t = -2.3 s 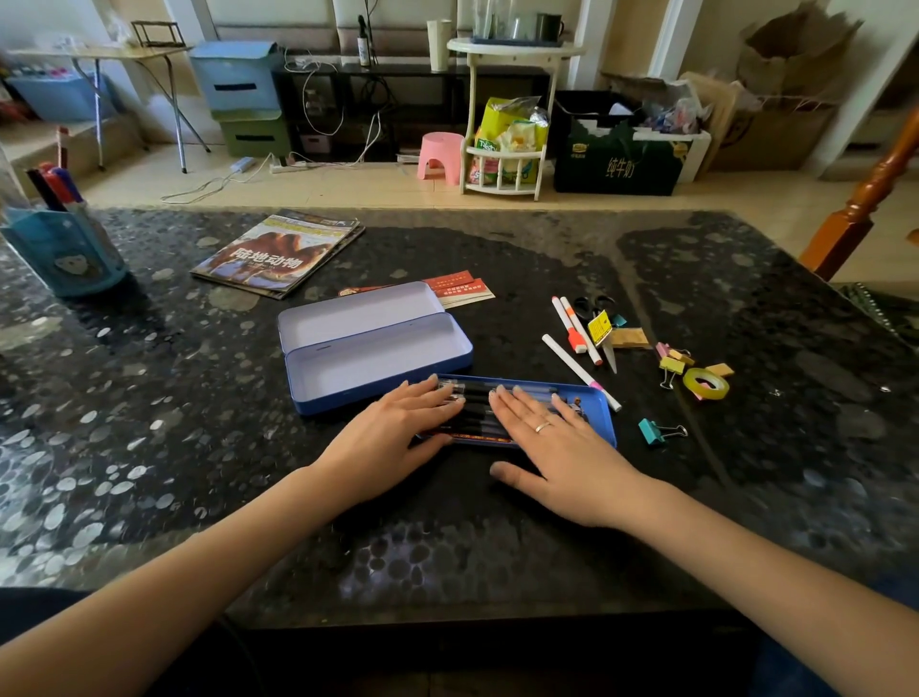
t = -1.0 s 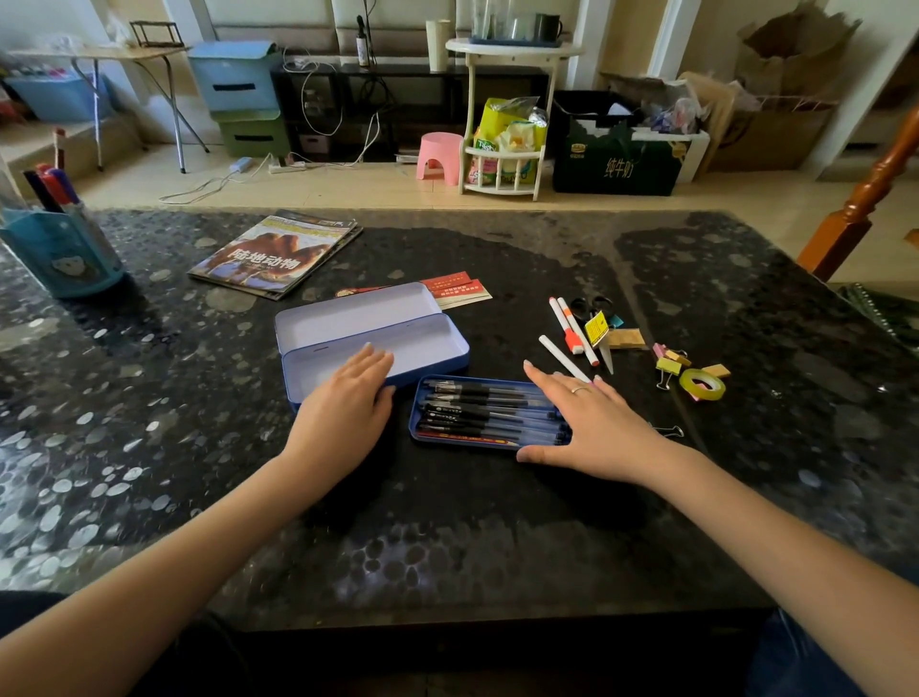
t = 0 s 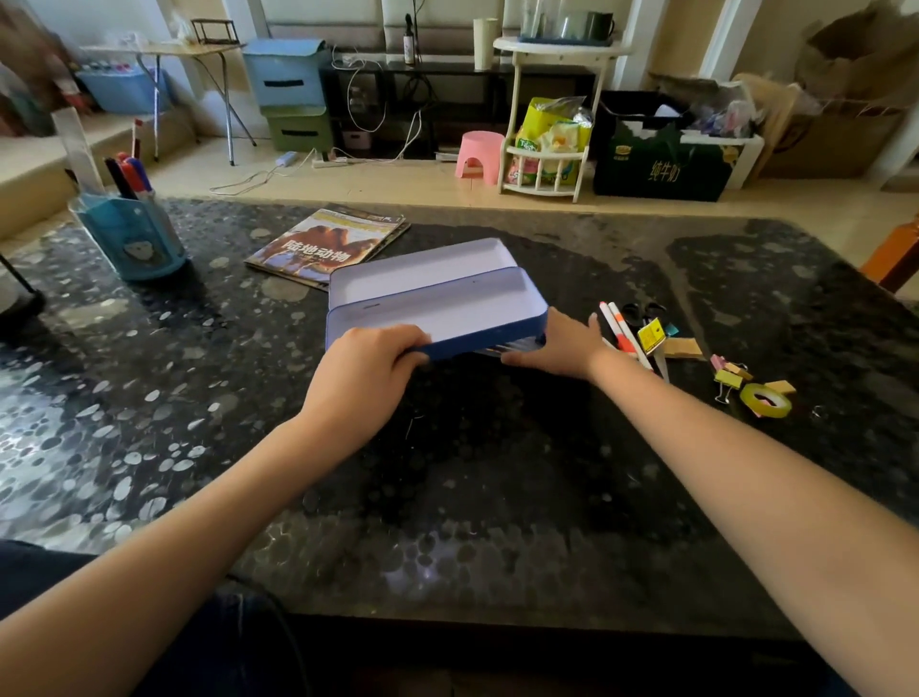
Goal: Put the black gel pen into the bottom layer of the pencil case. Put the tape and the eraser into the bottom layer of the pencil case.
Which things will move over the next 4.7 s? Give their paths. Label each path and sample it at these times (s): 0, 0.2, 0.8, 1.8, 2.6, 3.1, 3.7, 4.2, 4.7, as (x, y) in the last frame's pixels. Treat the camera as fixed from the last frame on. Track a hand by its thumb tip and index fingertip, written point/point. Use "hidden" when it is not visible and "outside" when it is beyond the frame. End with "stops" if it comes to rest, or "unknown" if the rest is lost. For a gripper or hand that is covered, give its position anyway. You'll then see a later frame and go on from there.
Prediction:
blue hinged pencil case: (435, 299) (445, 315) (389, 321) (386, 345) stops
blue tray with black gel pens: (514, 345) (517, 342) (528, 334) (546, 438) (552, 437) (533, 440) stops
yellow tape roll: (765, 401) (765, 401) (765, 401) (770, 401) (618, 410) (614, 421) (616, 423) (623, 431) (623, 431)
small pink eraser: hidden hidden hidden hidden (745, 408) (745, 408) (745, 408) (745, 408) (692, 414)
left hand: (420, 342)/(429, 329) (430, 361)/(442, 349) (388, 367)/(393, 360) (486, 412)/(486, 360) (513, 485)/(515, 382) (534, 496)/(554, 418) (539, 484)/(555, 416) (534, 473)/(545, 391) (533, 473)/(541, 393)
right hand: (493, 356)/(515, 312) (532, 344)/(528, 297) (560, 364)/(553, 349) (738, 376)/(754, 347) (602, 435)/(583, 389) (593, 443)/(572, 403) (595, 437)/(576, 396) (778, 391)/(767, 367) (716, 413)/(729, 388)

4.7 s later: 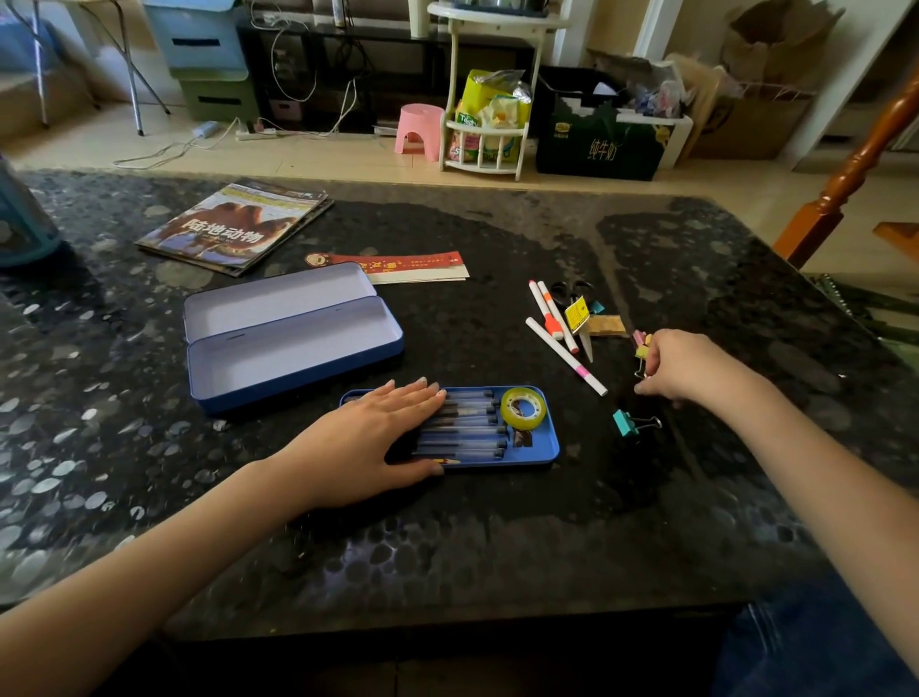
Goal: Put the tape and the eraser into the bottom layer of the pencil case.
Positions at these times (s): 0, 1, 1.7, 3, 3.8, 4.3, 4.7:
blue tray with black gel pens: (452, 427) (446, 426) (449, 426) (431, 443) stops
small pink eraser: (609, 392) (517, 408) (519, 406) (501, 423) stops
tan eraser: (655, 345) (655, 345) (655, 345) hidden (521, 459) stops
tan eraser: (695, 362) (695, 362) (695, 362) (695, 362) (695, 362) (681, 357) (671, 353)
left hand: (451, 463)/(461, 378) (479, 496)/(498, 411) (507, 487)/(521, 409) (476, 479)/(469, 375) (448, 484)/(453, 392) (447, 479)/(454, 387) (446, 477)/(454, 387)
right hand: (636, 388)/(649, 363) (515, 408)/(505, 398) (538, 403)/(515, 398) (507, 453)/(506, 440) (504, 451)/(504, 428) (679, 351)/(670, 309) (664, 354)/(671, 337)

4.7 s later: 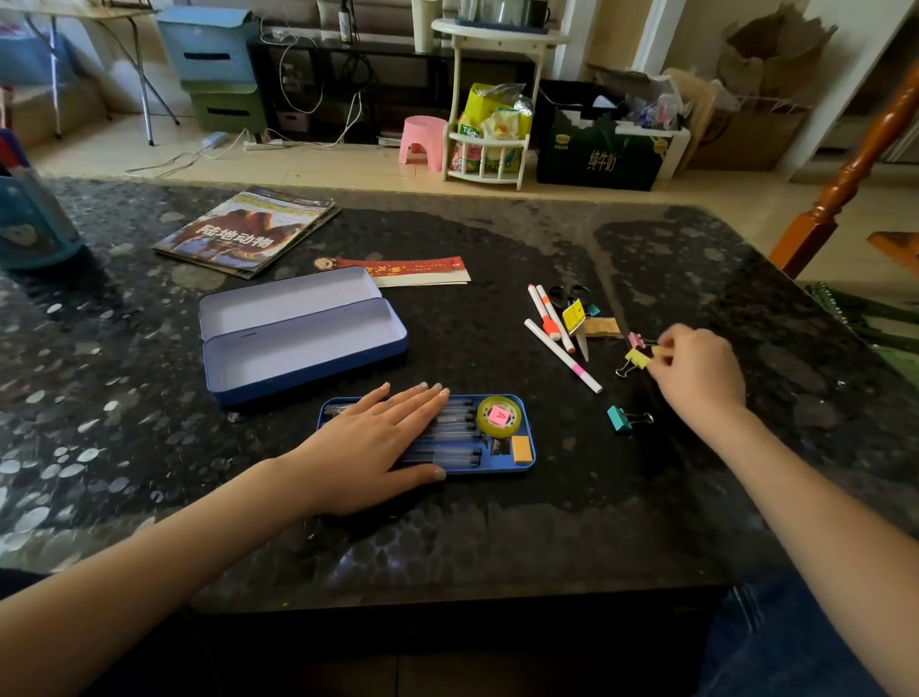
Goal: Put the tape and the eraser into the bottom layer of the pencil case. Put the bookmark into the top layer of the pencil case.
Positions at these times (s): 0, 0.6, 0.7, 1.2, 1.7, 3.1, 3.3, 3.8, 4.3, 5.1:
blue hinged pencil case: (302, 333) (302, 333) (302, 333) (302, 333) (302, 333) (303, 320) (302, 319) (381, 358) (394, 374) (394, 374)
blue tray with black gel pens: (428, 435) (426, 434) (427, 435) (428, 434) (428, 435) (459, 395) (493, 341) (698, 321) (702, 351) (659, 333)
tan eraser: (662, 352) (496, 456) (497, 457) (503, 452) (504, 451) hidden hidden hidden hidden hidden
red cartoon bookmark: (391, 266) (391, 266) (391, 266) (391, 266) (391, 266) (391, 266) (391, 266) (391, 266) (391, 266) (368, 262)
red bookmark with yellow lettering: (414, 279) (414, 279) (414, 279) (414, 279) (414, 279) (414, 279) (414, 279) (414, 279) (414, 279) (341, 266)
left hand: (447, 464)/(455, 381) (446, 467)/(453, 384) (446, 466)/(452, 383) (446, 467)/(453, 384) (446, 467)/(451, 382) (311, 354)/(314, 356) (316, 368)/(319, 368) (382, 410)/(384, 411) (413, 422)/(397, 435) (285, 349)/(289, 346)
right hand: (656, 354)/(663, 337) (497, 458)/(483, 444) (502, 452)/(485, 449) (528, 423)/(497, 441) (528, 425)/(501, 443) (486, 440)/(482, 349) (511, 394)/(535, 315) (675, 343)/(734, 335) (650, 338)/(689, 333) (384, 270)/(386, 253)

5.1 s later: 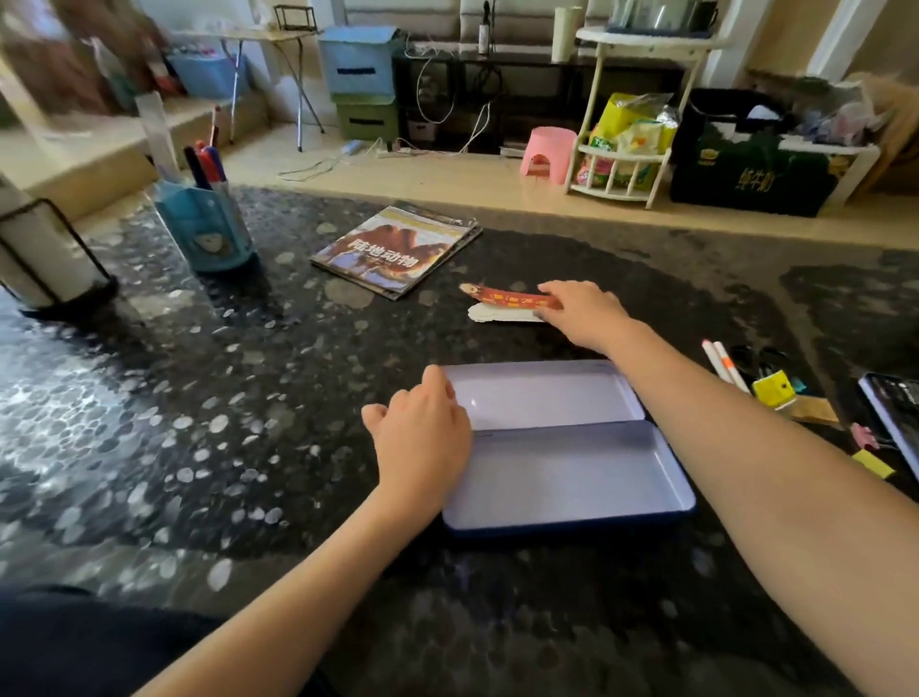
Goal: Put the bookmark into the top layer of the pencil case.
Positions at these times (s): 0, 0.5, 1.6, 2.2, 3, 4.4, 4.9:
blue hinged pencil case: (560, 446) (562, 442) (545, 439) (545, 439) (545, 439) (545, 439) (540, 456)
red cartoon bookmark: (524, 299) (523, 299) (569, 438) (525, 489) (562, 524) (562, 524) hidden
green cartoon bookmark: hidden hidden (503, 439) (388, 386) (500, 475) (558, 488) (485, 495)
lilac cartoon bookmark: hidden hidden (540, 475) hidden hidden (404, 416) (422, 421)
orange cartoon bookmark: hidden hidden (550, 514) (420, 447) (503, 633) (378, 408) (391, 408)
dark blue cartoon bookmark: hidden hidden (547, 451) (516, 506) (473, 582) hidden (464, 488)
red bookmark with yellow lettering: (517, 313) (509, 309) (637, 527) hidden hidden hidden hidden
left hand: (439, 393)/(444, 390) (444, 396)/(448, 394) (524, 400)/(529, 397) (396, 346)/(406, 346) (496, 404)/(551, 430) (402, 361)/(397, 371) (424, 369)/(415, 372)
right hand: (536, 307)/(537, 286) (528, 318)/(543, 293) (547, 410)/(520, 406) (598, 492)/(545, 477) (579, 495)/(572, 498) (558, 469)/(543, 470) (509, 567)/(471, 503)

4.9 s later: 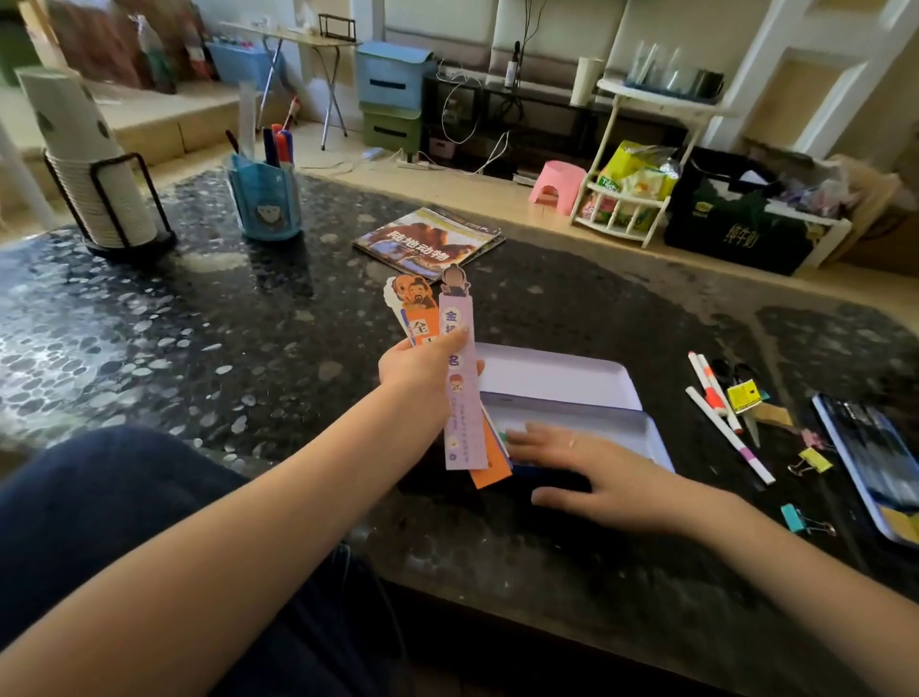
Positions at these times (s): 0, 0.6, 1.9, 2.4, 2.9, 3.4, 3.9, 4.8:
lilac cartoon bookmark: (461, 374) (472, 388) (560, 436) (494, 422) (494, 422) hidden hidden hidden
orange cartoon bookmark: (438, 359) (460, 377) (489, 380) (524, 383) (567, 409) (560, 443) (577, 434) (562, 451)
dark blue cartoon bookmark: (491, 431) (501, 447) (454, 362) (490, 378) (454, 334) (455, 382) (454, 403) (461, 413)
left hand: (471, 330)/(460, 334) (500, 348)/(484, 354) (469, 330)/(464, 334) (485, 349)/(496, 344) (436, 301)/(445, 294) (453, 333)/(459, 343) (465, 359)/(466, 360) (481, 368)/(479, 372)
right hand: (525, 493)/(495, 444) (528, 434)/(515, 429) (540, 435)/(539, 435) (514, 374)/(522, 372) (561, 393)/(560, 392) (550, 432)/(552, 430) (573, 413)/(568, 412) (511, 400)/(501, 413)

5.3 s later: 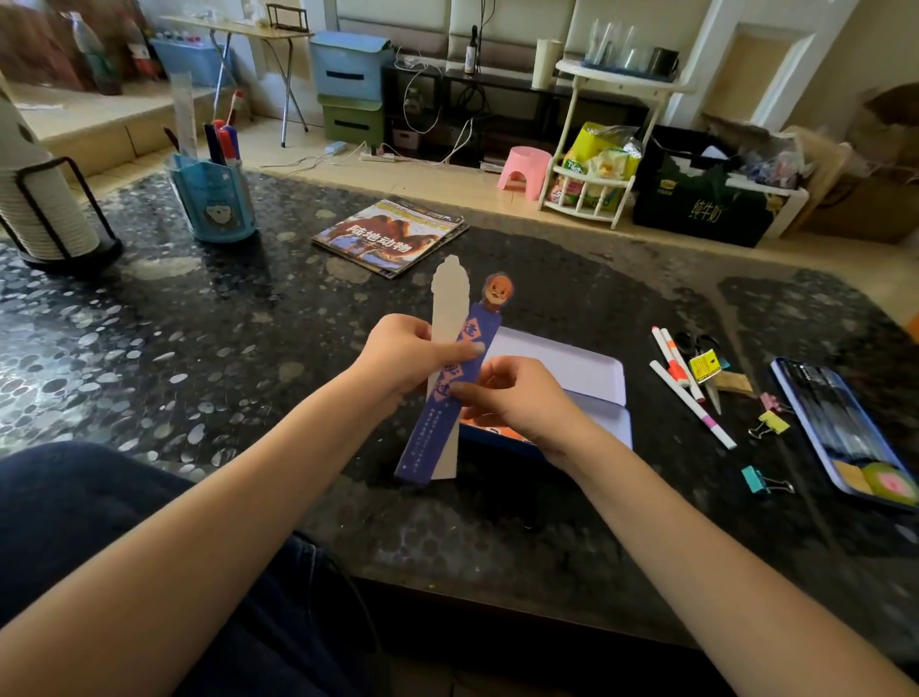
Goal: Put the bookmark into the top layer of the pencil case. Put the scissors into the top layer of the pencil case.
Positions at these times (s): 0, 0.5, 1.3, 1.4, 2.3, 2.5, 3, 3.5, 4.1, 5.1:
blue hinged pencil case: (543, 391) (543, 391) (543, 391) (543, 391) (534, 389) (533, 391) (534, 390) (552, 397) (595, 397) (605, 430)
dark blue cartoon bookmark: (452, 381) (532, 390) (521, 438) (521, 438) hidden hidden hidden hidden hidden hidden
red bookmark with yellow lettering: (448, 359) (392, 348) (446, 368) (455, 367) (508, 434) (508, 435) (531, 444) (598, 454) (745, 473) (745, 473)
black-handled scissors: (705, 369) (705, 369) (705, 369) (705, 369) (705, 369) (705, 369) (705, 369) (705, 369) (712, 373) (596, 374)
left hand: (484, 347)/(459, 349) (422, 293)/(402, 297) (459, 334)/(454, 319) (467, 337)/(464, 313) (451, 399)/(456, 391) (451, 396)/(457, 403) (480, 435)/(459, 417) (517, 444)/(491, 440) (546, 451)/(535, 421) (586, 386)/(582, 415)
right hand: (449, 382)/(455, 383) (539, 380)/(527, 371) (467, 363)/(463, 361) (458, 371)/(461, 362) (528, 432)/(518, 420) (533, 437)/(524, 425) (536, 415)/(537, 418) (595, 425)/(600, 438) (715, 400)/(733, 397) (647, 426)/(645, 402)

